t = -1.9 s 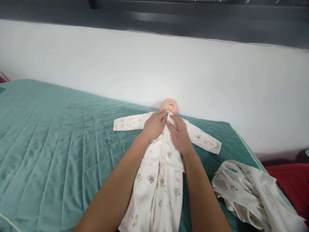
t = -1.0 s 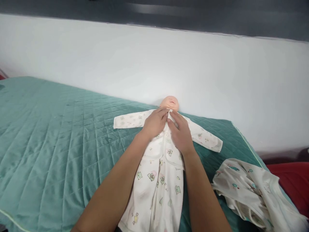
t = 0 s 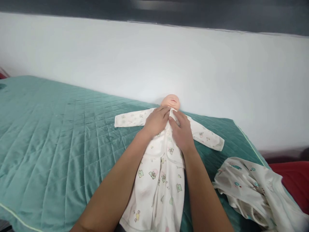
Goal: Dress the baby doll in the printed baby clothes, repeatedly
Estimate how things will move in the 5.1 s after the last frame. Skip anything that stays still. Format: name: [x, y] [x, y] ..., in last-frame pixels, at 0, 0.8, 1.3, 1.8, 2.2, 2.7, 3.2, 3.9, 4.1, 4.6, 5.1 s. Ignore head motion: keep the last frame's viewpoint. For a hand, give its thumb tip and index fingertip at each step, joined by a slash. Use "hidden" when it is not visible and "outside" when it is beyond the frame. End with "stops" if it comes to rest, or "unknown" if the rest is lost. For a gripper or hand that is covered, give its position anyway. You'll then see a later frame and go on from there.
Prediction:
left hand: [168, 112]/[173, 109] [167, 113]/[174, 110] [167, 114]/[176, 112] [170, 113]/[174, 114] [171, 114]/[172, 121] [171, 116]/[173, 120] [171, 117]/[174, 119] [172, 120]/[172, 121] [169, 119]/[169, 120] [166, 133]/[171, 132] [169, 136]/[172, 133]
right hand: [171, 118]/[171, 110] [170, 118]/[170, 111] [171, 118]/[173, 114] [175, 119]/[176, 116] [173, 120]/[174, 120] [171, 119]/[174, 121] [173, 119]/[176, 120] [178, 117]/[178, 122] [179, 118]/[180, 124] [174, 136]/[179, 131] [171, 137]/[170, 135]

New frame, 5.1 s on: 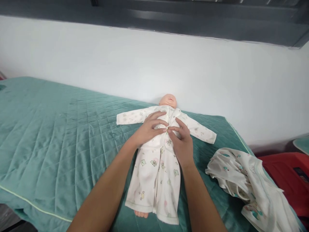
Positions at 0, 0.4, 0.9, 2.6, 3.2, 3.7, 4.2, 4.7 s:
white printed baby jacket: [167, 127] [168, 127] [168, 128] [150, 122] [136, 127] [128, 126] [141, 132] [139, 130]
left hand: [167, 130]/[170, 127] [167, 130]/[169, 128] [166, 130]/[169, 129] [148, 116]/[144, 113] [122, 125]/[124, 116] [145, 121]/[149, 114] [141, 111]/[144, 108] [135, 112]/[137, 111]
right hand: [169, 130]/[168, 129] [170, 130]/[168, 129] [170, 126]/[169, 130] [184, 124]/[184, 126] [200, 132]/[205, 132] [182, 128]/[181, 117] [185, 122]/[185, 115] unknown

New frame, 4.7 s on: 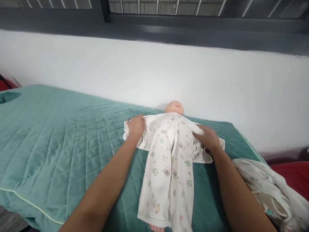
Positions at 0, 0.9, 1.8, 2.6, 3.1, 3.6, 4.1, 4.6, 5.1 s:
white printed baby jacket: [146, 137] [146, 138] [152, 136] [149, 137] [144, 138] [193, 143] [190, 143] [189, 145] [185, 141]
baby doll: [174, 109] [174, 109] [183, 108] [176, 107] [175, 109] [177, 109] [172, 109] [172, 108] [167, 104]
left hand: [142, 118]/[144, 117] [144, 118]/[144, 118] [138, 121]/[143, 118] [146, 121]/[148, 116] [144, 122]/[144, 116] [189, 125]/[190, 123] [189, 127]/[190, 125] [192, 132]/[194, 129] [186, 120]/[187, 118]

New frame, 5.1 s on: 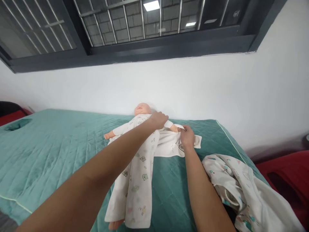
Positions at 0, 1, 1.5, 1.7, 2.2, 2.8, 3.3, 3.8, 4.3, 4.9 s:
white printed baby jacket: [170, 143] [170, 145] [184, 146] stops
white printed baby pants: [136, 173] [136, 173] [131, 166] [132, 166] [131, 169] [129, 176] [127, 179] [128, 179] stops
baby doll: [142, 111] [139, 113] [127, 115] [124, 141] stops
left hand: [162, 123]/[164, 121] [151, 122]/[153, 118] [140, 123]/[139, 121] [141, 124]/[139, 122] [143, 126]/[141, 123] [140, 125]/[140, 128] [135, 126]/[136, 131] [126, 134]/[123, 144] [125, 139]/[122, 149] [124, 138]/[120, 148]
right hand: [182, 129]/[180, 127] [170, 126]/[168, 121] [153, 128]/[155, 122] [146, 129]/[151, 122] [139, 136]/[145, 120] [140, 137]/[142, 135] [137, 142]/[141, 145] [138, 138]/[145, 147] [141, 144]/[146, 152] [146, 145]/[153, 154]

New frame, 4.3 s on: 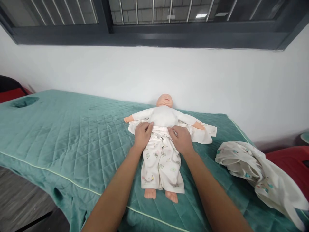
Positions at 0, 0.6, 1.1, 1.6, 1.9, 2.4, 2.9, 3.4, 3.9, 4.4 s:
white printed baby pants: [161, 158] [161, 158] [162, 159] [162, 160] [162, 160] [162, 160] [162, 162] [164, 164] stops
baby doll: [163, 116] [163, 116] [163, 116] [163, 116] [163, 116] [163, 116] [163, 116] [163, 116] [163, 116] [165, 125]
left hand: [152, 123]/[149, 131] [151, 122]/[147, 130] [151, 122]/[148, 128] [154, 124]/[151, 131] [153, 126]/[149, 134] [157, 133]/[154, 133] [153, 131]/[148, 141] [154, 135]/[151, 142] [154, 151]/[152, 139] [154, 150]/[152, 139]
right hand: [169, 128]/[173, 135] [175, 129]/[179, 137] [174, 130]/[184, 138] [173, 135]/[181, 142] [172, 144]/[174, 140] [170, 141]/[175, 145] [172, 138]/[179, 144] [180, 141]/[180, 140] [174, 143]/[182, 149] [172, 148]/[178, 156]

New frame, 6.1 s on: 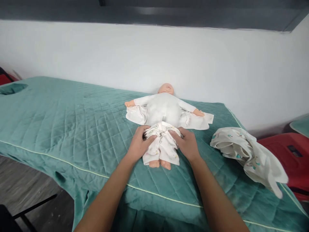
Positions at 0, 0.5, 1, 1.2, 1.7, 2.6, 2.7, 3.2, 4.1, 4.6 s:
white printed baby pants: [161, 142] [161, 145] [160, 149] [160, 151] [160, 154] [165, 197] [165, 210] outside hidden [195, 154]
left hand: [154, 136]/[151, 128] [152, 140]/[151, 133] [150, 144]/[150, 139] [148, 144]/[149, 137] [158, 177]/[153, 146] [151, 210]/[160, 182] [148, 227]/[159, 192] outside/[153, 208] unknown
right hand: [171, 132]/[175, 138] [170, 138]/[174, 145] [169, 144]/[173, 152] [166, 156]/[169, 158] [161, 170]/[168, 156] [174, 199]/[175, 185] [176, 210]/[175, 193] outside/[190, 226] unknown

